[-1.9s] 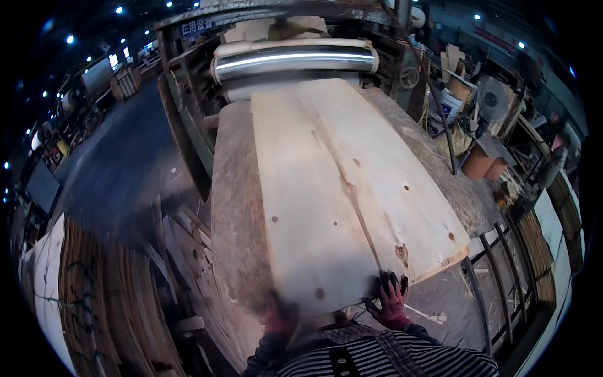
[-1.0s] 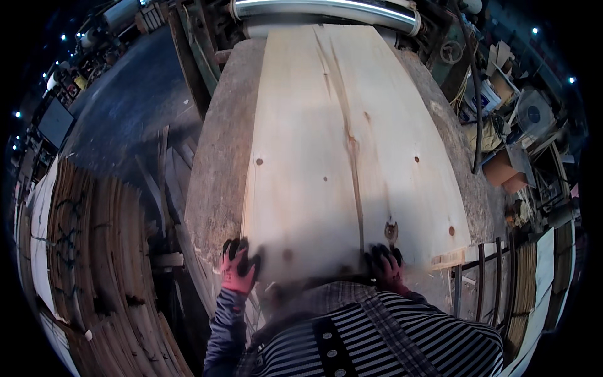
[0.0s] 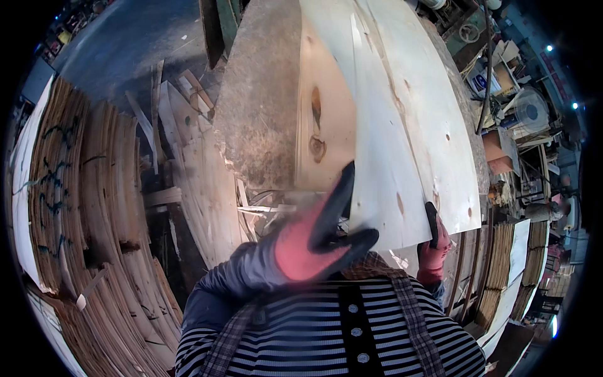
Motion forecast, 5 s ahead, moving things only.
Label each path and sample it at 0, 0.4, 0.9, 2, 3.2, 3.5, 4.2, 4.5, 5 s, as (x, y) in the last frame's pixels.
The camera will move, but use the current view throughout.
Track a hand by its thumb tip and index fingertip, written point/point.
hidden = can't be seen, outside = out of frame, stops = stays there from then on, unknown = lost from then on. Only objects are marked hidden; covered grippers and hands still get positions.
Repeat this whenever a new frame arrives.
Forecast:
pale veneer sheet with a long central streak: (400, 118) (420, 47) (403, 46) (391, 17) outside hidden hidden hidden hidden
pale veneer sheet with edge knots: (323, 123) (323, 123) (323, 123) (323, 123) (421, 65) (435, 89) (420, 13) (397, 2) (391, 5)
pale veneer sheet with an elongated brown knot: hidden hidden hidden hidden hidden (350, 81) (350, 81) (350, 81) (405, 72)
left hand: (366, 237)/(359, 161) (325, 190)/(302, 156) (320, 182)/(304, 152) (316, 186)/(292, 152) (329, 152)/(317, 135) (404, 193)/(396, 156) (303, 183)/(288, 163) (317, 175)/(312, 146) (386, 161)/(372, 125)
right hand: (430, 228)/(434, 212) (460, 140)/(468, 129) (411, 124)/(416, 100) (377, 108)/(381, 89) (389, 198)/(399, 165) (435, 209)/(441, 189) (399, 117)/(402, 96) (380, 72)/(383, 55) (394, 194)/(405, 167)

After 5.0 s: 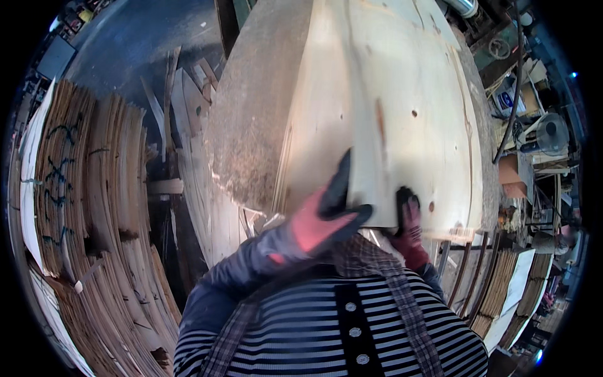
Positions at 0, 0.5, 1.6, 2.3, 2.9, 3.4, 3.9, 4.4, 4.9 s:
pale veneer sheet with an elongated brown knot: (400, 118) (397, 114) outside hidden hidden hidden hidden hidden hidden
pale veneer sheet with a brown knot and crack: (320, 123) hidden (433, 112) (417, 132) (427, 27) (408, 6) hidden hidden hidden
pale veneer sheet with small knots and a streak: hidden hidden (320, 112) (320, 112) (320, 112) (394, 116) (396, 119) (403, 43) (403, 4)
left hand: (363, 217)/(358, 167) (289, 213)/(283, 185) (344, 214)/(328, 161) (289, 209)/(275, 183) (302, 204)/(291, 174) (348, 194)/(327, 157) (289, 211)/(273, 184) (287, 220)/(274, 195) (288, 211)/(275, 186)
right hand: (387, 226)/(403, 201) (399, 242)/(412, 217) (378, 237)/(395, 208) (430, 223)/(439, 204) (391, 94)/(402, 76) (372, 232)/(388, 202) (411, 226)/(425, 204) (389, 133)/(399, 114) (360, 195)/(373, 162)

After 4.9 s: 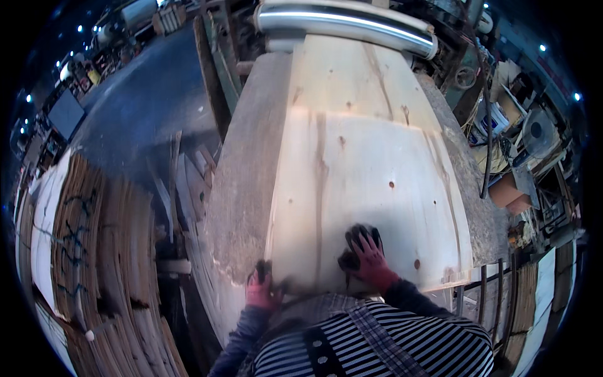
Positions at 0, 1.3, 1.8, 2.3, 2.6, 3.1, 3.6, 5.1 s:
pale veneer sheet with two long streaks: (363, 184) (362, 133) (365, 85) (365, 85) hidden hidden hidden hidden
brown-striped veneer sheet: hidden (351, 258) (351, 258) (378, 168) (380, 158) (380, 117) (377, 76) hidden
left hand: (282, 289)/(269, 269) (283, 293)/(264, 268) (278, 289)/(263, 267) (291, 285)/(277, 255) (271, 286)/(255, 264) (259, 296)/(248, 275) (271, 283)/(262, 265) (266, 273)/(254, 261)
right hand: (346, 268)/(354, 237) (369, 232)/(375, 207) (343, 246)/(353, 217) (356, 300)/(365, 274) (371, 278)/(384, 254) (358, 189)/(367, 171) (348, 280)/(356, 257) (348, 212)/(357, 188)

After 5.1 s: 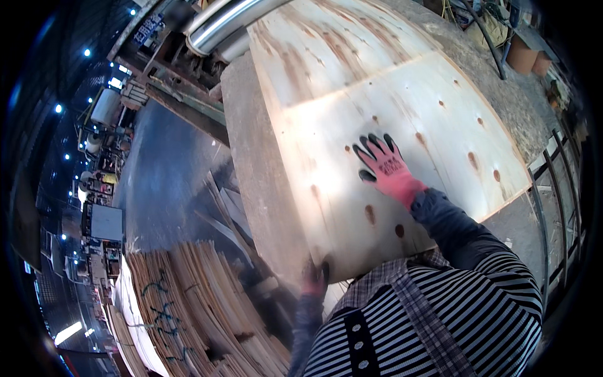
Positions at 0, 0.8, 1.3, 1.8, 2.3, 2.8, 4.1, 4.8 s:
whitish veneer sheet with scattered knots: (396, 141) (373, 142) (348, 77) (316, 25) (316, 25) hidden hidden hidden
tan veneer sheet with tiny knots: hidden hidden (383, 204) (383, 204) (389, 132) (364, 90) hidden hidden
pale veneer sheet with reddish streaks: hidden hidden hidden hidden hidden (375, 224) (355, 146) (331, 62)
left hand: (325, 265)/(312, 258) (323, 276)/(315, 263) (332, 272)/(309, 257) (329, 266)/(308, 247) (298, 268)/(277, 247) (325, 267)/(304, 254) (336, 263)/(325, 242) (354, 254)/(338, 243)
right hand: (368, 173)/(363, 147) (417, 248)/(413, 214) (373, 156)/(371, 130) (395, 235)/(390, 205) (414, 259)/(411, 230) (391, 190)/(385, 161) (444, 232)/(444, 203) (367, 144)/(366, 119)

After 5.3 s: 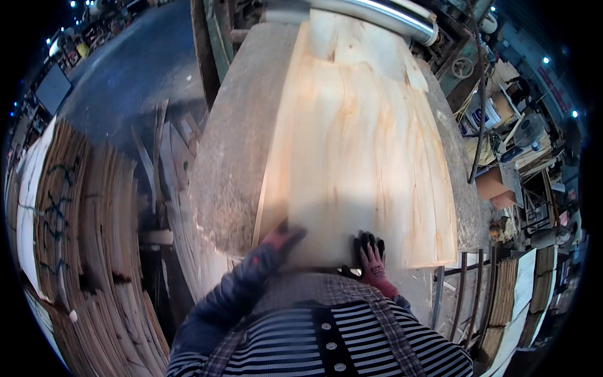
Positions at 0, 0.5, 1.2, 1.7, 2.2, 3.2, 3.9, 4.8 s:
orange-grained veneer sheet: (363, 151) (351, 152) (364, 71) (374, 38) hidden hidden hidden hidden
left hand: (301, 236)/(297, 217) (258, 243)/(250, 224) (255, 251)/(247, 238) (264, 240)/(255, 223) (270, 243)/(262, 220) (271, 241)/(264, 221) (270, 243)/(259, 224) (262, 237)/(259, 228)
right hand: (348, 275)/(362, 244) (353, 281)/(362, 253) (329, 150)/(341, 129) (324, 248)/(337, 219) (323, 250)/(333, 226) (324, 247)/(336, 226) (323, 251)/(334, 229) (323, 252)/(331, 228)

